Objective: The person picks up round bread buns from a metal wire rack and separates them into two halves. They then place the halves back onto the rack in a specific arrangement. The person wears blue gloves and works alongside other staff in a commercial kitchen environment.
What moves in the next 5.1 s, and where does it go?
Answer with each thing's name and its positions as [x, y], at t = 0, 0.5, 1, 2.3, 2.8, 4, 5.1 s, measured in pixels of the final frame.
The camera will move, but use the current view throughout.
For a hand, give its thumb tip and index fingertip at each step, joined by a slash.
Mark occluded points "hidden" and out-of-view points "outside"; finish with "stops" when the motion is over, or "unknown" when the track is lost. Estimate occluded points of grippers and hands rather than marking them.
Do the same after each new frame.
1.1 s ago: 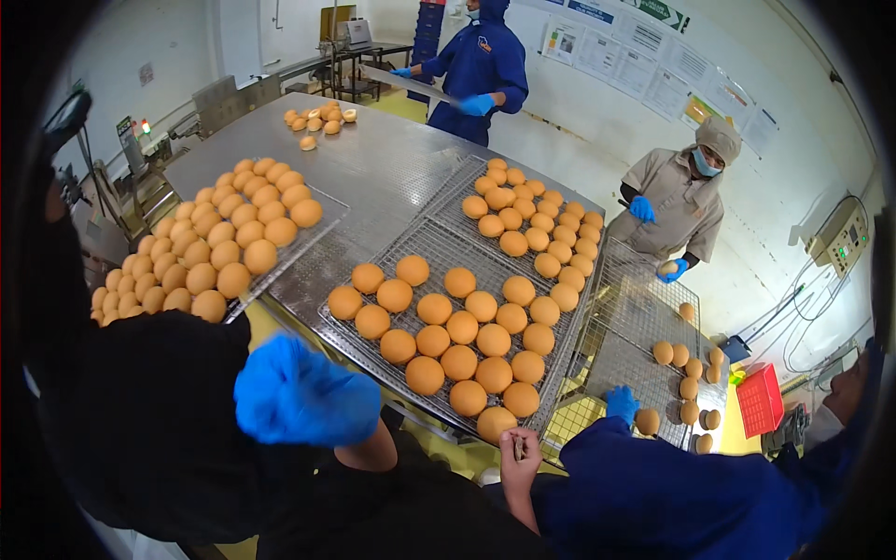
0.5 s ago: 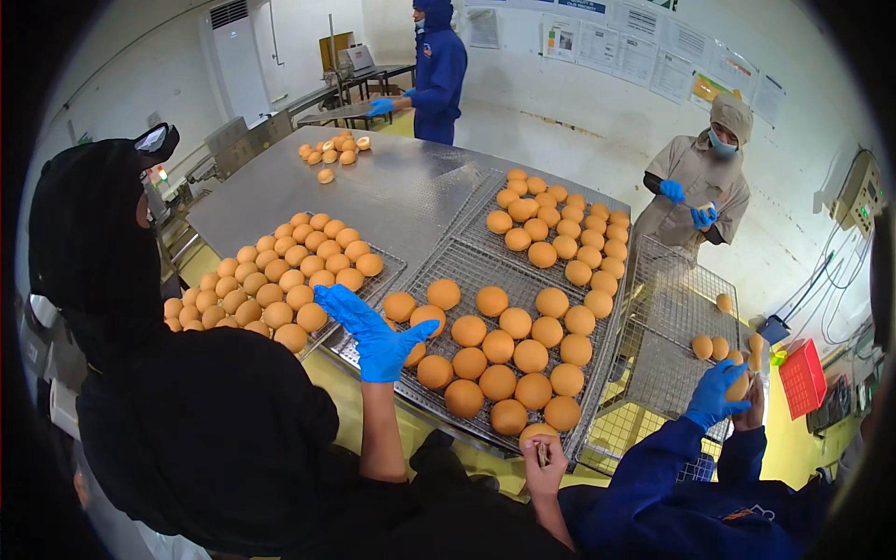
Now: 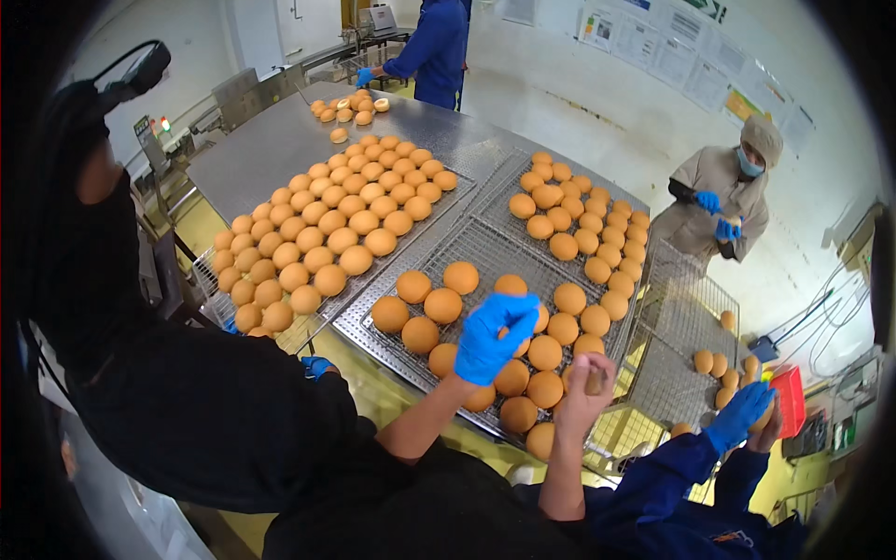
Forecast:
small knife: [594, 379] [592, 313] [612, 338] [454, 510] outside outside outside
round golden bun: [260, 333] [260, 333] [260, 333] [480, 445] outside outside outside
left hand: [532, 327]/[526, 301] [463, 276]/[432, 221] [388, 212]/[385, 197] [446, 409]/[517, 405] [395, 558]/[478, 549] outside outside
right hand: [577, 361]/[580, 362] [567, 291]/[587, 273] [588, 312]/[589, 316] [456, 489]/[472, 502] outside outside outside

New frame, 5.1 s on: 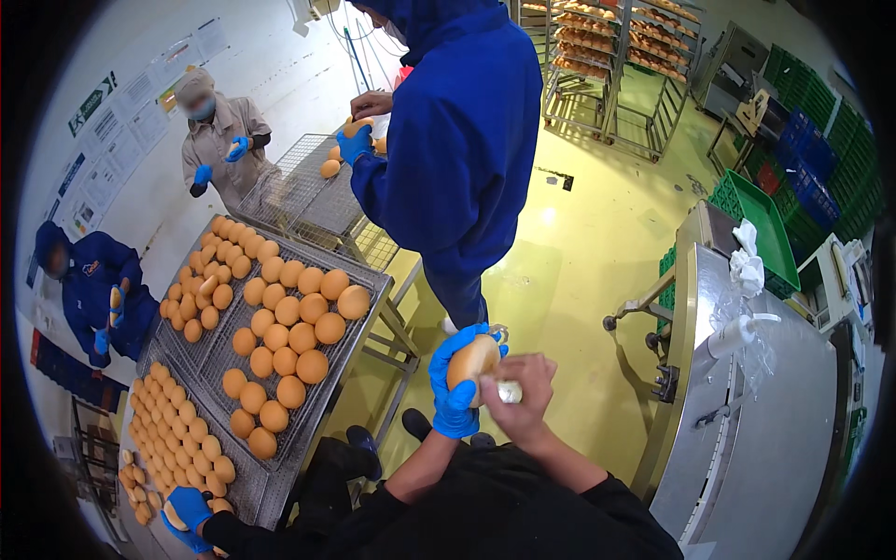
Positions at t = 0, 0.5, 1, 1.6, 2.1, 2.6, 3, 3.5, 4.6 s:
small knife: [504, 389] [538, 353] [480, 392] hidden hidden [308, 306] [299, 310] [422, 329] [503, 301]
round golden bun: [472, 367] [452, 354] [445, 365] [206, 378] [229, 390] stops
round golden bun: [224, 469] [224, 469] [224, 469] [224, 469] [224, 469] [223, 461] [200, 307] [336, 264] [435, 262]
left hand: [471, 385]/[470, 333] [413, 340]/[457, 315] [429, 359]/[458, 326] [238, 371]/[224, 374] [237, 387]/[234, 392] [234, 455]/[226, 467] [204, 339]/[220, 299] [326, 301]/[350, 255] [408, 276]/[445, 247]
right hand: [492, 363]/[506, 366] [518, 351]/[532, 356] [481, 377]/[492, 380] [372, 310]/[381, 315] [304, 295]/[312, 302] [296, 306]/[304, 310] [292, 320]/[294, 307] [418, 315]/[426, 305] [493, 304]/[505, 298]

